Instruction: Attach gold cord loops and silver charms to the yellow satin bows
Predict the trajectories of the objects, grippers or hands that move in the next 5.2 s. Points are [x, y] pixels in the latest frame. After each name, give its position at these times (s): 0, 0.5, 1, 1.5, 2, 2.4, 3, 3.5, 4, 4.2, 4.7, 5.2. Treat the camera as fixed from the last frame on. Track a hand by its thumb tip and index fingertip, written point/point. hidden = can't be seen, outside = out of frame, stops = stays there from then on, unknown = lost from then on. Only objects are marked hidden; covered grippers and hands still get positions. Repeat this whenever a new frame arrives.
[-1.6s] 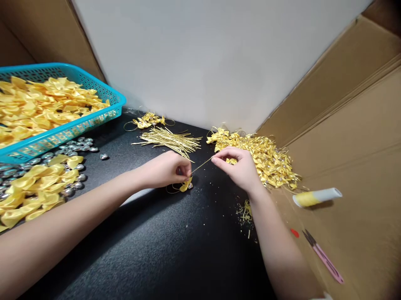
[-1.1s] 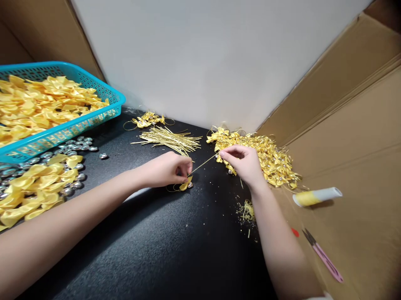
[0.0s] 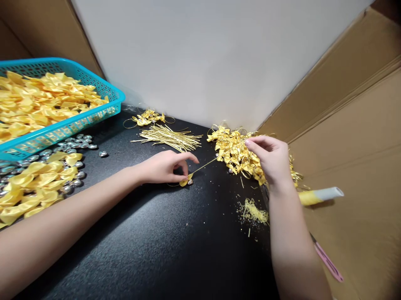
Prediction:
yellow satin bow with gold loop and charm: [186, 180] [186, 179] [187, 177] [187, 175] [188, 172] [192, 187] [199, 197] [200, 195] [199, 196] [199, 197] [198, 197] [198, 193]
thin yellow thread: [216, 158] [217, 159] [220, 158] [226, 156] [233, 156] [216, 173] [220, 174] [220, 174] [220, 174] [220, 174] [220, 174] [212, 175]
pink thread snips: [326, 258] [326, 258] [326, 258] [326, 258] [326, 258] [326, 258] [323, 250] [285, 231] [212, 208] [211, 207] [212, 206] [308, 231]
left hand: [189, 179]/[198, 166] [187, 178]/[197, 170] [186, 175]/[196, 171] [187, 174]/[194, 170] [188, 174]/[192, 170] [192, 185]/[191, 189] [201, 202]/[202, 203] [199, 203]/[203, 200] [196, 203]/[205, 198] [196, 203]/[206, 198] [197, 204]/[205, 199] [189, 161]/[191, 161]
right hand: [244, 142]/[245, 143] [252, 139]/[254, 139] [257, 139]/[260, 139] [272, 137]/[274, 137] [285, 137]/[286, 138] [228, 153]/[226, 154] [310, 241]/[314, 240] [288, 230]/[280, 229] [215, 207]/[216, 214] [214, 206]/[216, 213] [213, 203]/[213, 211] [308, 229]/[308, 235]

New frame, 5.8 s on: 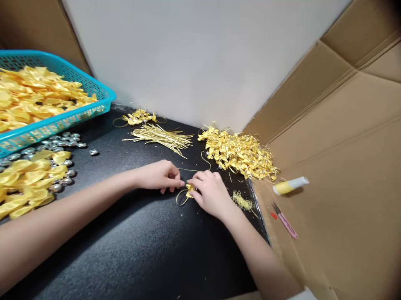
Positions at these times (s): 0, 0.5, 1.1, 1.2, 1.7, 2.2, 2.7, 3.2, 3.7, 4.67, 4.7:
yellow satin bow with gold loop and charm: [189, 191] [195, 180] [195, 183] [195, 182] [194, 180] [193, 184] [193, 184] [193, 185] [196, 182] stops
left hand: [185, 186]/[175, 191] [194, 188]/[188, 190] [189, 183]/[181, 190] [189, 183]/[180, 190] [192, 186]/[181, 192] [190, 187]/[182, 193] [191, 183]/[182, 194] [191, 184]/[182, 195] [190, 182]/[181, 194] stops
right hand: [191, 192]/[189, 187] [197, 178]/[198, 177] [199, 185]/[200, 187] [199, 185]/[200, 188] [197, 185]/[196, 187] [197, 186]/[195, 193] [201, 186]/[198, 192] [199, 186]/[197, 190] [204, 182]/[201, 191] [200, 184]/[199, 194] [200, 183]/[199, 194]

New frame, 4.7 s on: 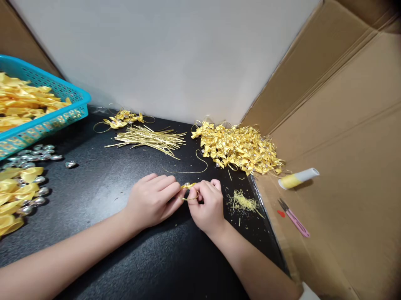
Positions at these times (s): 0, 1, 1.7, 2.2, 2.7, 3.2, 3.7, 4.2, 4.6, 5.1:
yellow satin bow with gold loop and charm: [188, 187] [185, 185] [186, 190] [187, 192] [183, 194] [186, 193] [188, 189] [218, 197] [248, 204] [254, 209]
pink thread snips: [294, 218] [294, 218] [294, 218] [294, 218] [294, 218] [294, 218] [291, 215] [295, 214] [274, 216] [269, 215]
left hand: [183, 190]/[172, 200] [181, 191]/[180, 198] [182, 194]/[179, 202] [186, 192]/[178, 207] [179, 189]/[174, 207] [182, 186]/[172, 204] [186, 185]/[175, 204] [218, 193]/[206, 210] [249, 200]/[235, 216] [255, 203]/[244, 219]
right hand: [194, 188]/[194, 200] [189, 192]/[189, 195] [188, 191]/[189, 196] [189, 187]/[190, 191] [193, 189]/[190, 194] [194, 187]/[194, 195] [278, 208]/[281, 204] [297, 216]/[292, 214] [278, 220]/[269, 222] [269, 217]/[266, 225]

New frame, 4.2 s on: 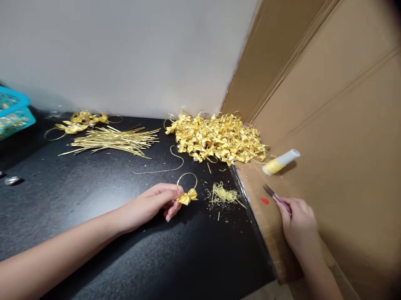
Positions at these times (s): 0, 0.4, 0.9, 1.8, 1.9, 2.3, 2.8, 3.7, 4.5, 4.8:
yellow satin bow with gold loop and charm: [187, 196] [222, 199] [230, 203] [231, 201] [232, 203] [238, 214] [199, 208] hidden hidden hidden
thin yellow thread: [171, 170] [171, 170] [171, 170] [171, 170] [171, 170] [171, 170] [171, 170] [171, 170] [166, 172] [155, 170]
pink thread snips: [279, 201] [251, 208] [247, 207] [265, 205] [278, 208] [267, 233] [221, 219] [265, 173] [282, 207] [283, 212]
left hand: [187, 192]/[173, 212] [223, 194]/[209, 213] [230, 197]/[219, 215] [232, 196]/[218, 215] [232, 199]/[218, 216] [230, 214]/[221, 222] [188, 213]/[181, 221] [118, 209]/[120, 214] [132, 175]/[134, 177] [124, 167]/[129, 173]
right hand: [281, 203]/[278, 201] [255, 211]/[247, 214] [247, 209]/[245, 217] [266, 209]/[258, 208] [266, 209]/[262, 205] [243, 221]/[245, 220] [200, 213]/[203, 216] [257, 168]/[252, 169] [277, 203]/[279, 205] [223, 182]/[225, 171]

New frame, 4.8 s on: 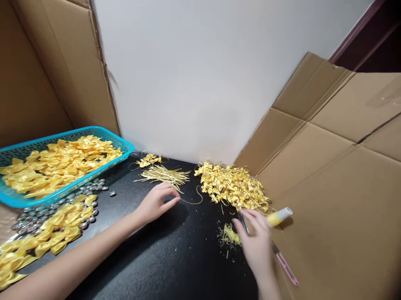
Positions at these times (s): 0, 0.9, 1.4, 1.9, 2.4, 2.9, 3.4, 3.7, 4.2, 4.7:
thin yellow thread: [195, 203] [180, 205] [183, 187] [186, 200] [176, 207] [178, 206] [183, 197] [183, 194] [186, 202] [175, 221]
left hand: [179, 198]/[178, 202] [184, 189]/[174, 202] [176, 181]/[175, 190] [187, 201]/[188, 205] [184, 198]/[181, 206] [179, 198]/[178, 205] [181, 193]/[180, 201] [179, 187]/[178, 198] [187, 203]/[188, 209] [174, 214]/[171, 222]
right hand: [236, 221]/[237, 213] [179, 192]/[178, 192] [190, 191]/[188, 195] [187, 198]/[189, 202] [182, 202]/[184, 196] [181, 203]/[184, 205] [185, 198]/[186, 201] [188, 197]/[188, 199] [189, 204]/[189, 207] [176, 227]/[177, 228]

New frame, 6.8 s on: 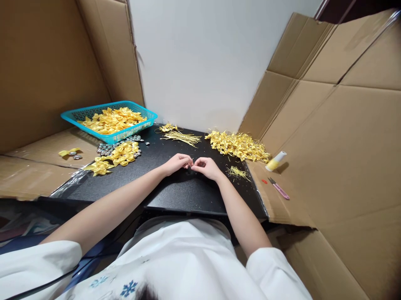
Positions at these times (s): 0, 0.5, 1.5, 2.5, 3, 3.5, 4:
thin yellow thread: [192, 167] [194, 164] [194, 165] [194, 163] [194, 162] [197, 160] [194, 163]
left hand: [192, 162]/[192, 167] [195, 161]/[194, 158] [196, 166]/[193, 167] [195, 163]/[193, 165] stops
right hand: [191, 168]/[195, 168] [193, 165]/[196, 166] [194, 165]/[196, 166] [194, 163]/[195, 165] [197, 161]/[199, 163] [202, 159]/[203, 160] [188, 168]/[189, 158]

